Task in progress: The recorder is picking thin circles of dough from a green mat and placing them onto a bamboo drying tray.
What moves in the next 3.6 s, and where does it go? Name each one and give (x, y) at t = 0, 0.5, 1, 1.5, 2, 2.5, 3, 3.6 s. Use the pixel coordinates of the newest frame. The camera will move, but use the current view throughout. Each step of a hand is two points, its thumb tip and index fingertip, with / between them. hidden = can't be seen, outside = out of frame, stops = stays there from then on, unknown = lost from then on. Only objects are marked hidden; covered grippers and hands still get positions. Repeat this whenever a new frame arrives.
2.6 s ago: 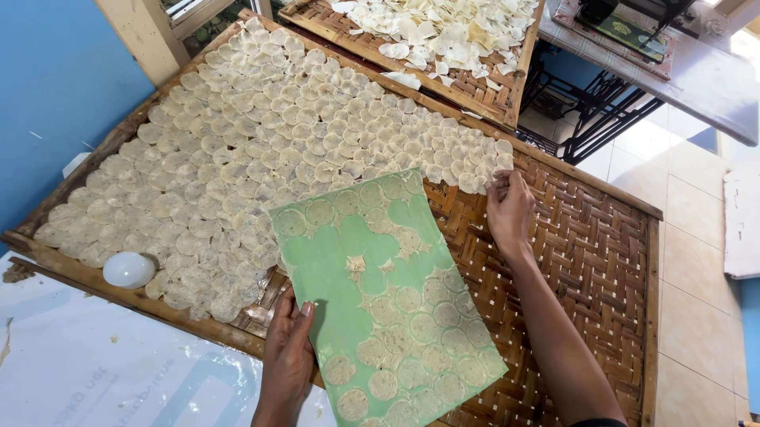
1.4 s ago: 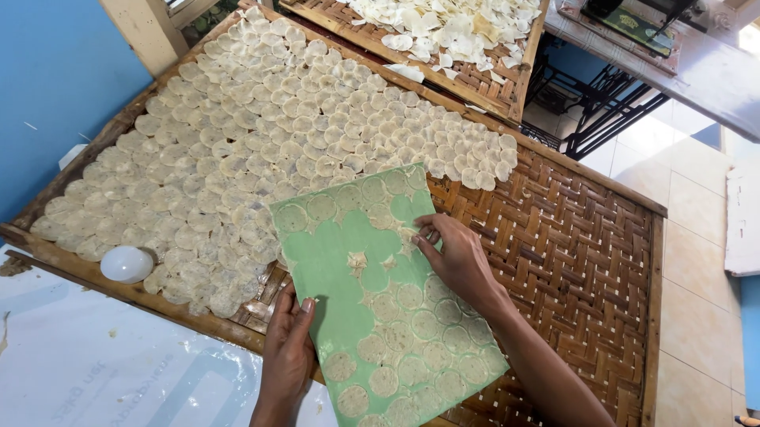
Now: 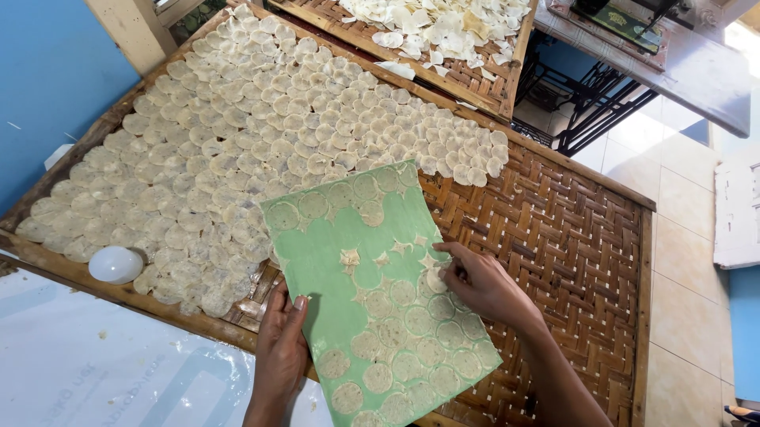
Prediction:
green mat: (375, 291) (374, 290) (375, 292) (376, 290) (378, 291) (385, 315) (359, 378) (395, 393)
thin dough circle: (436, 280) (445, 298) (463, 227) (481, 189) (492, 182) (500, 192) stops
left hand: (302, 302)/(305, 272) (301, 301)/(304, 272) (302, 301)/(306, 272) (301, 300)/(306, 273) (303, 301)/(307, 273) (311, 325)/(312, 294) outside/(314, 415) outside
right hand: (446, 275)/(435, 250) (452, 291)/(442, 251) (471, 226)/(472, 226) (490, 188)/(490, 187) (499, 180)/(501, 173) (441, 238)/(442, 213) (349, 341)/(347, 318) (334, 375)/(338, 363)

